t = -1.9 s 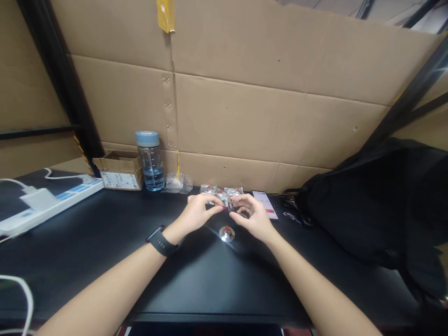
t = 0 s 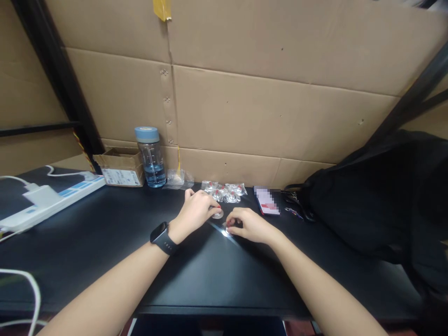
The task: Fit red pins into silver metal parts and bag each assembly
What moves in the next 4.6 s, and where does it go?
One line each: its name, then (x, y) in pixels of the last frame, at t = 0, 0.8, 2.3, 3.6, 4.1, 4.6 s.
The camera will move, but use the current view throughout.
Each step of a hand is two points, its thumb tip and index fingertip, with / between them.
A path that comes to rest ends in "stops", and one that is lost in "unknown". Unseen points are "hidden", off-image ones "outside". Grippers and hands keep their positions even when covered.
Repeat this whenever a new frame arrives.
silver metal disc with red pin: (227, 230) (230, 206) (250, 195) (241, 223) (236, 216) (234, 212)
silver metal disc: (217, 213) hidden (246, 194) (238, 224) hidden hidden
small clear plastic bag: hidden hidden (226, 209) (227, 216) (228, 221) (231, 222)
right hand: (229, 231)/(226, 226) (232, 207)/(231, 204) (243, 203)/(243, 190) (245, 235)/(241, 222) (235, 223)/(234, 212) (231, 218)/(231, 211)

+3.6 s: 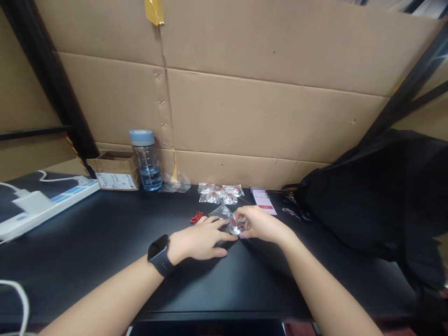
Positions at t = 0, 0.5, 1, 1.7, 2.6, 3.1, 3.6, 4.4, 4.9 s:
silver metal disc with red pin: (237, 225) (233, 218) (231, 214) hidden hidden hidden hidden hidden hidden
silver metal disc: hidden hidden hidden hidden hidden hidden (239, 214) (240, 212) (232, 205)
small clear plastic bag: (223, 217) (225, 223) (228, 224) (224, 219) (225, 223) (217, 205) (209, 197) (209, 197) hidden
small red pin: hidden hidden hidden hidden hidden hidden hidden (202, 217) (214, 206)
left hand: (226, 255)/(239, 240) (220, 256)/(237, 242) (216, 246)/(227, 245) (214, 225)/(215, 226) (222, 223)/(223, 224) (209, 204)/(210, 201) (196, 196)/(195, 193) (200, 216)/(199, 218) (214, 208)/(212, 209)
right hand: (242, 237)/(238, 224) (232, 225)/(231, 214) (228, 220)/(228, 212) (233, 226)/(234, 225) (231, 231)/(225, 225) (231, 216)/(231, 212) (239, 222)/(234, 211) (237, 218)/(238, 208) (232, 214)/(232, 203)

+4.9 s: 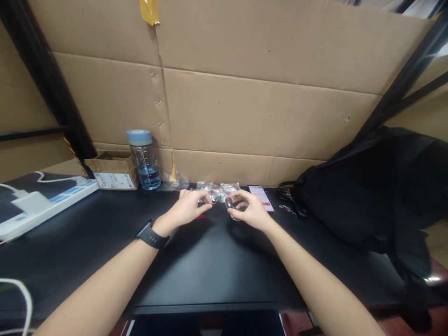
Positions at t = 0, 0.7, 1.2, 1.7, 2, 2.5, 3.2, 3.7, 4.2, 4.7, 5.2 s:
silver metal disc: (230, 203) (224, 200) (222, 201) (224, 201) (223, 208) (223, 232) stops
silver metal disc: hidden hidden hidden hidden hidden hidden (237, 214) (230, 201) (224, 202) stops
small red pin: (212, 203) (220, 201) (220, 201) (222, 211) (223, 217) (225, 228) stops
small red pin: hidden hidden hidden hidden hidden (202, 217) (208, 214) (218, 205) (221, 204) hidden hidden
left hand: (212, 205)/(210, 206) (222, 202)/(223, 202) (220, 203)/(222, 203) (221, 202)/(222, 203) (220, 201)/(224, 201) (203, 212)/(203, 212) (209, 213)/(207, 214) (218, 206)/(215, 207) (224, 204)/(226, 204) (221, 202)/(222, 203) (221, 202)/(222, 204)
right hand: (230, 211)/(229, 201) (224, 212)/(228, 200) (224, 213)/(228, 203) (228, 201)/(225, 203) (227, 205)/(226, 207) (226, 223)/(227, 225) (239, 221)/(234, 213) (230, 211)/(229, 197) (225, 214)/(227, 199) (227, 205)/(227, 203) (227, 203)/(226, 203)

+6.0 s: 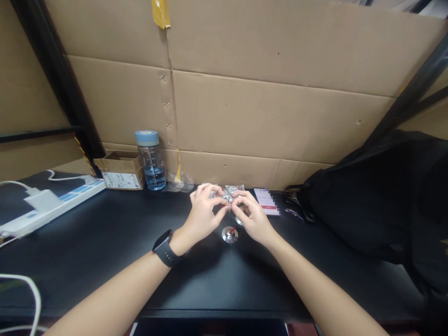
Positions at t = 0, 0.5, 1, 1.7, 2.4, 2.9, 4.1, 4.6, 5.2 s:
silver metal disc: (230, 235) (230, 235) (230, 235) (229, 235) (229, 206) (231, 207) (249, 194) (249, 193) (246, 219)
silver metal disc: (230, 203) (232, 202) (231, 200) (215, 211) (225, 205) (228, 206) (245, 193) (244, 192) (242, 219)
small clear plastic bag: hidden hidden hidden hidden hidden (179, 183) (179, 183) (207, 184) (230, 219)
left hand: (228, 206)/(228, 208) (228, 205)/(229, 206) (230, 207)/(229, 211) (219, 208)/(219, 211) (227, 204)/(226, 211) (230, 205)/(229, 210) (172, 189)/(175, 188) (203, 194)/(203, 194) (231, 249)/(237, 238)
right hand: (234, 207)/(232, 209) (235, 209)/(231, 210) (234, 212)/(232, 213) (230, 231)/(230, 228) (232, 207)/(231, 210) (231, 208)/(228, 198) (243, 199)/(245, 188) (245, 198)/(246, 186) (246, 229)/(239, 210)

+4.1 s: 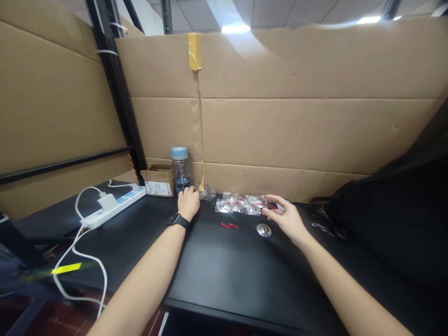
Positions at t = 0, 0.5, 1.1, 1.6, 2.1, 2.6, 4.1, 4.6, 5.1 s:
silver metal disc: (270, 204) (269, 203) (267, 229) (268, 241) (260, 239) (256, 230) hidden hidden hidden
silver metal disc: (265, 203) (265, 202) (264, 229) (265, 243) (257, 241) (254, 231) hidden hidden hidden
small clear plastic bag: (204, 192) (229, 193) (252, 228) (254, 229) (252, 230) (255, 234) (250, 224) (252, 227) (248, 212)
left hand: (197, 198)/(199, 197) (225, 203)/(225, 203) (253, 259)/(259, 248) (253, 264)/(263, 253) (249, 268)/(263, 256) (246, 266)/(262, 255) (242, 227)/(239, 232) (247, 230)/(250, 228) (237, 214)/(241, 208)
right hand: (263, 209)/(265, 198) (265, 208)/(266, 196) (268, 240)/(260, 220) (271, 259)/(269, 242) (265, 252)/(259, 238) (257, 236)/(256, 226) (258, 230)/(260, 233) (251, 231)/(251, 227) (255, 220)/(255, 221)

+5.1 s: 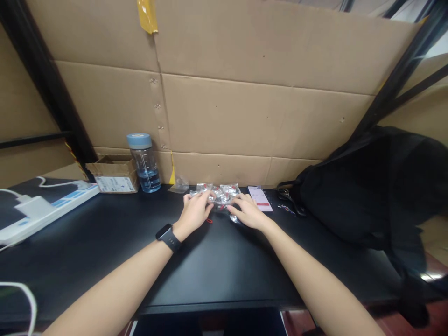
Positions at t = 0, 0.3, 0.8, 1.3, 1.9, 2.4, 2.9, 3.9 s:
silver metal disc: (234, 217) (236, 216) (236, 216) (237, 216) (231, 209) (222, 201) (221, 203) (215, 209)
small red pin: hidden (208, 221) (211, 224) (215, 211) (217, 205) (218, 202) (219, 203) hidden
left hand: (211, 204)/(214, 198) (207, 198)/(207, 193) (210, 221)/(209, 223) (214, 211)/(214, 214) (216, 204)/(216, 206) (219, 202)/(221, 202) (218, 201)/(219, 201) (212, 220)/(218, 206)
right hand: (228, 208)/(228, 209) (235, 220)/(233, 208) (238, 223)/(233, 210) (241, 227)/(232, 213) (235, 219)/(228, 206) (223, 212)/(226, 200) (225, 203)/(224, 203) (223, 209)/(223, 213)

